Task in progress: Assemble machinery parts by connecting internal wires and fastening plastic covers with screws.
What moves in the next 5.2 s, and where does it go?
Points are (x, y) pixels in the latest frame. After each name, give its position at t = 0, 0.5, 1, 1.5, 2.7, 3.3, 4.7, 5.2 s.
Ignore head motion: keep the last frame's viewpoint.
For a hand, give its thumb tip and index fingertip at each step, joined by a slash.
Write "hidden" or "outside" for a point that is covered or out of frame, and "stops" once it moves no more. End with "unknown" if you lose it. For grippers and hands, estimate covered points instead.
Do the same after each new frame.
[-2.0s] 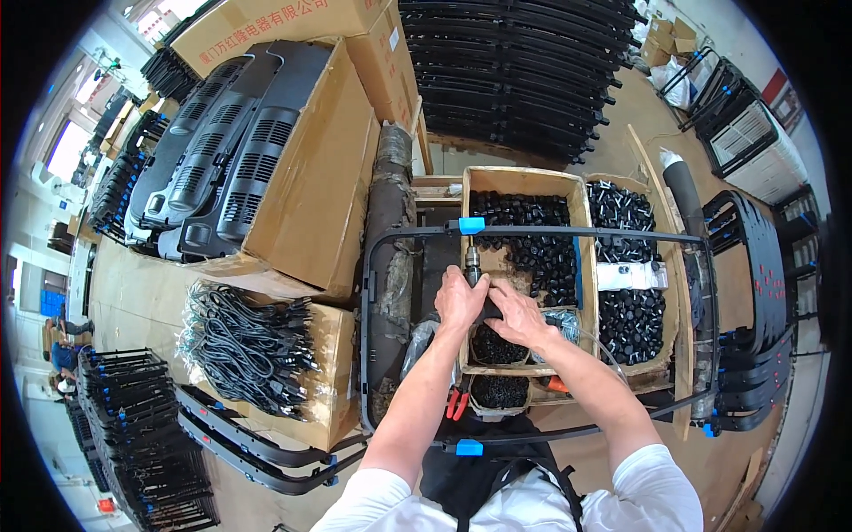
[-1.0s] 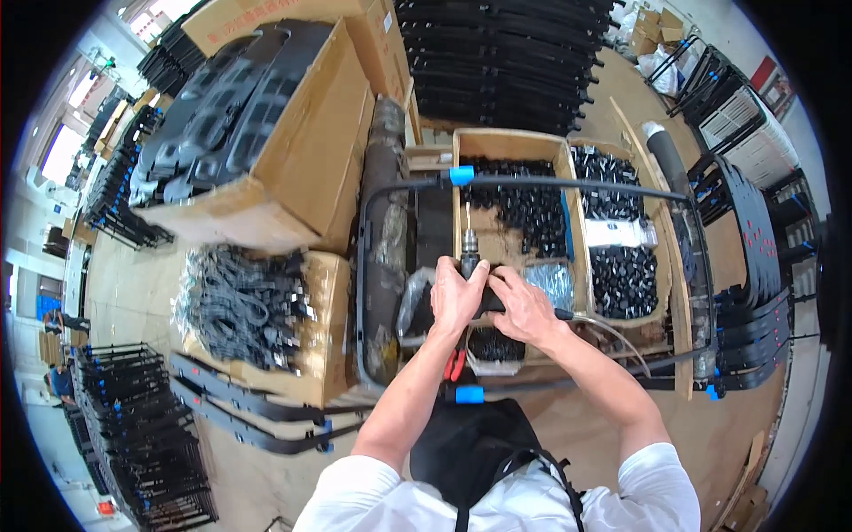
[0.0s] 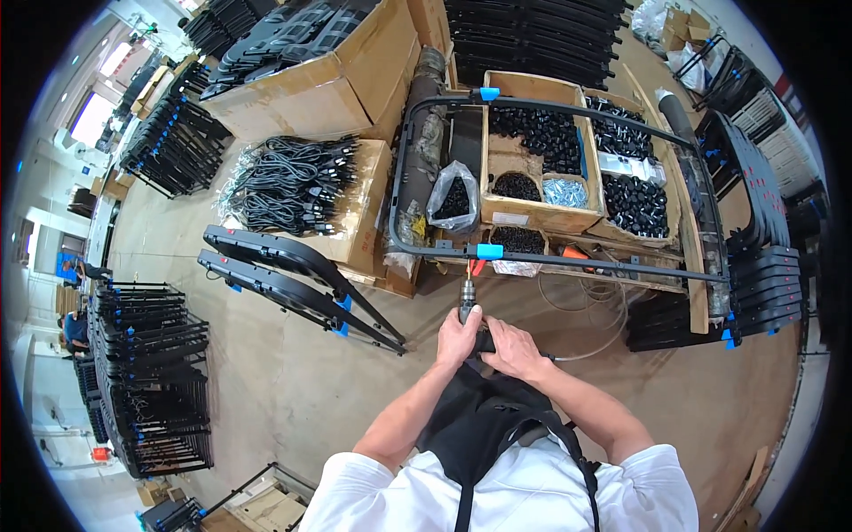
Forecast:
pneumatic drill with air hose: (467, 310) (463, 302) (463, 301) (464, 308) (486, 302) (484, 300) (653, 268) (673, 251)
left hand: (475, 308)/(468, 321) (476, 302)/(466, 311) (474, 299)/(465, 309) (473, 306)/(465, 315) (496, 301)/(484, 311) (494, 301)/(484, 309) (596, 234)/(591, 223) (646, 191)/(643, 186)
right hand: (485, 356)/(489, 319) (482, 351)/(489, 311) (481, 346)/(483, 322) (479, 353)/(482, 330) (500, 350)/(511, 309) (503, 348)/(503, 326) (640, 297)/(653, 278) (661, 248)/(660, 252)

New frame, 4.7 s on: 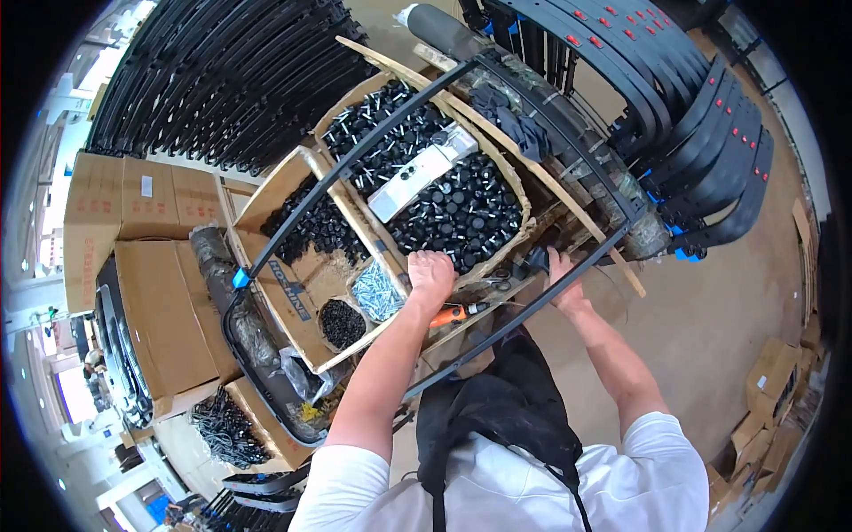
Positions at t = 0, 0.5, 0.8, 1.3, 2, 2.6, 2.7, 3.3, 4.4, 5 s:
black round-headed foot bolt: hidden (448, 199) (454, 80) (462, 60) (463, 64) (474, 62) (469, 61) (463, 59) (469, 65) (471, 61)
black round-headed foot bolt: hidden hidden hidden (543, 228) (632, 246) (635, 236) (634, 237) (632, 232) hidden hidden
left hand: (450, 269)/(436, 264) (452, 205)/(448, 194) (454, 83)/(453, 78) (464, 57)/(459, 54) (470, 64)/(463, 58) (471, 63)/(476, 57) (468, 63)/(473, 55) (467, 59)/(470, 53) (473, 67)/(474, 58) (465, 63)/(466, 42)
right hand: (548, 281)/(551, 247) (516, 260)/(521, 260) (506, 238)/(508, 239) (546, 239)/(539, 227) (632, 255)/(629, 240) (637, 250)/(635, 230) (635, 248)/(633, 229) (627, 232)/(642, 226) (646, 257)/(649, 251) (626, 236)/(644, 243)

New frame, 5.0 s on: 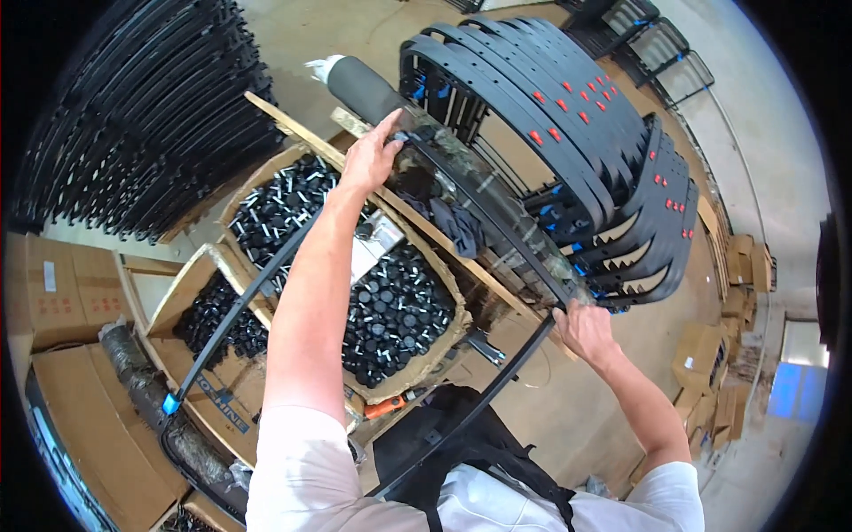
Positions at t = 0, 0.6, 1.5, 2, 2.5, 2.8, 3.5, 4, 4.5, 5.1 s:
black knob bolt: hidden hidden hidden hidden hidden hidden (319, 419) (330, 455) (354, 475) (423, 467)
black knob bolt: hidden hidden hidden hidden hidden (328, 270) (277, 277) (239, 286) hidden hidden
left hand: (392, 140)/(395, 113) (368, 127)/(336, 103) (409, 147)/(392, 124) (414, 142)/(410, 136) (270, 233)/(273, 224) (259, 227)/(262, 215) (322, 425)/(319, 409) (331, 460)/(331, 443) (359, 482)/(351, 467) (430, 473)/(423, 460)
right hand: (557, 314)/(574, 315) (557, 313)/(573, 318) (555, 310)/(570, 312) (559, 308)/(576, 310) (486, 309)/(503, 305) (337, 269)/(339, 259) (284, 286)/(276, 271) (243, 287)/(242, 280) (232, 281)/(246, 259) (217, 284)/(215, 260)

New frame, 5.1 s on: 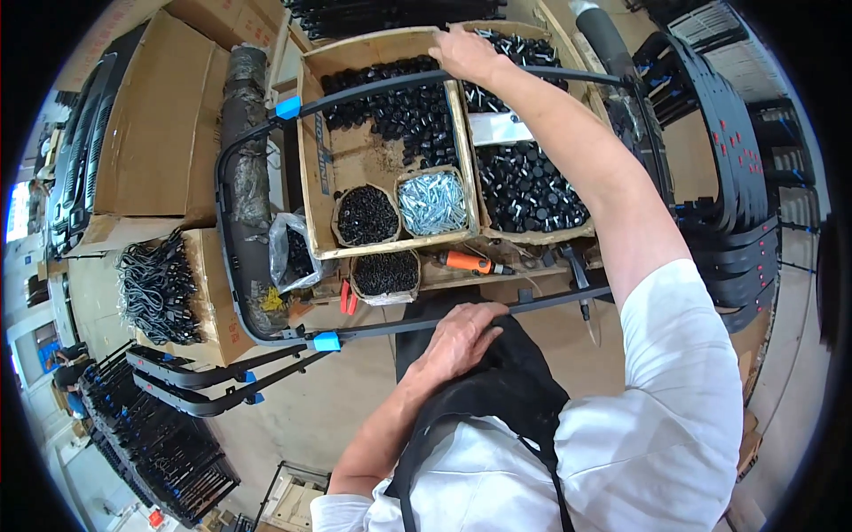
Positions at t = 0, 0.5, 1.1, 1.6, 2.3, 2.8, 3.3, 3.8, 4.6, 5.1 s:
black knob bolt: (498, 321) (511, 321) (512, 295) (516, 303) (522, 315) (513, 309) hidden hidden hidden hidden
black power cord with wire terminals: hidden hidden hidden hidden hidden hidden hidden (148, 270) (241, 339) (352, 313)
left hand: (499, 332)/(505, 312) (506, 324)/(513, 312) (518, 321)/(522, 307) (517, 316)/(524, 311) (524, 319)/(531, 307) (514, 323)/(519, 304) (491, 306)/(500, 269) (141, 272)/(146, 280) (248, 353)/(249, 338) (358, 337)/(349, 324)
right hand: (437, 53)/(444, 41) (448, 55)/(469, 51) (462, 67)/(479, 56) (483, 55)/(482, 52) (483, 56)/(484, 55) (476, 61)/(479, 57) (457, 57)/(472, 45) (519, 304)/(537, 293) (548, 308)/(550, 303) (541, 306)/(544, 303)

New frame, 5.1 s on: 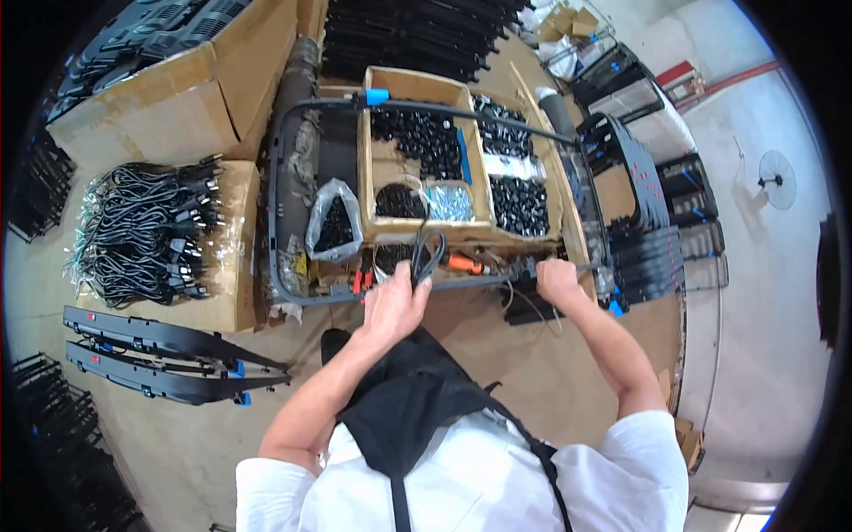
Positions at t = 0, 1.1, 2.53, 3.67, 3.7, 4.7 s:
black power cord with wire terminals: (419, 266) (425, 283) (492, 321) (365, 364) (364, 362) (336, 345)
left hand: (426, 287)/(409, 281) (431, 305)/(420, 292) (451, 329)/(464, 350) (345, 340)/(356, 343) (343, 336)/(353, 339) (326, 314)/(334, 319)
right hand: (537, 279)/(537, 279) (478, 227)/(470, 246) (503, 328)/(480, 332) (376, 371)/(377, 375) (372, 367)/(372, 371) (342, 347)/(338, 360)

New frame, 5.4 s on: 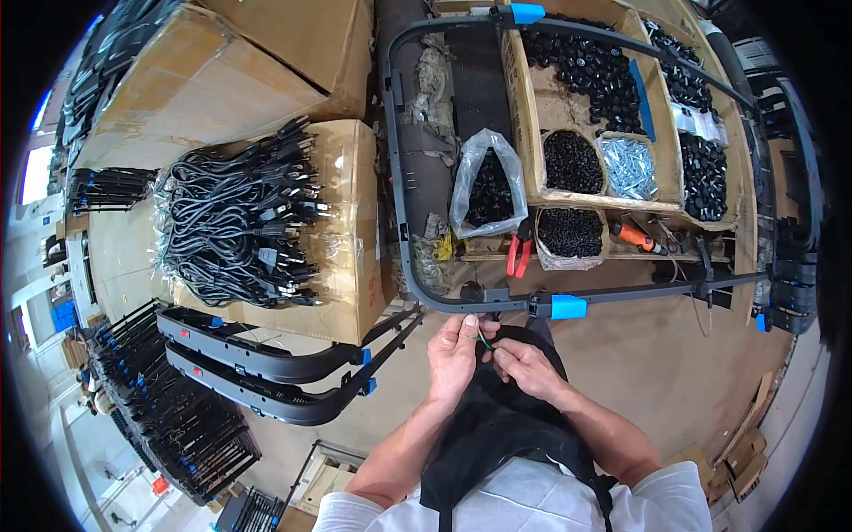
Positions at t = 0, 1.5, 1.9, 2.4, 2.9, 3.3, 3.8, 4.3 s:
black power cord with wire terminals: (489, 347) (476, 315) (481, 319) (469, 303) (465, 289) (455, 266) (453, 251) (466, 257)
left hand: (472, 317)/(484, 315) (484, 358)/(485, 346) (474, 350)/(485, 360) (461, 355)/(471, 351) (466, 330)/(477, 326) (467, 311)/(477, 310) (472, 305)/(478, 308) (478, 304)/(484, 307)
right hand: (495, 354)/(486, 363) (480, 325)/(468, 334) (478, 276)/(499, 276) (476, 234)/(476, 248) (469, 174)/(464, 190) (447, 235)/(456, 246) (440, 216)/(456, 228) (499, 190)/(501, 190)

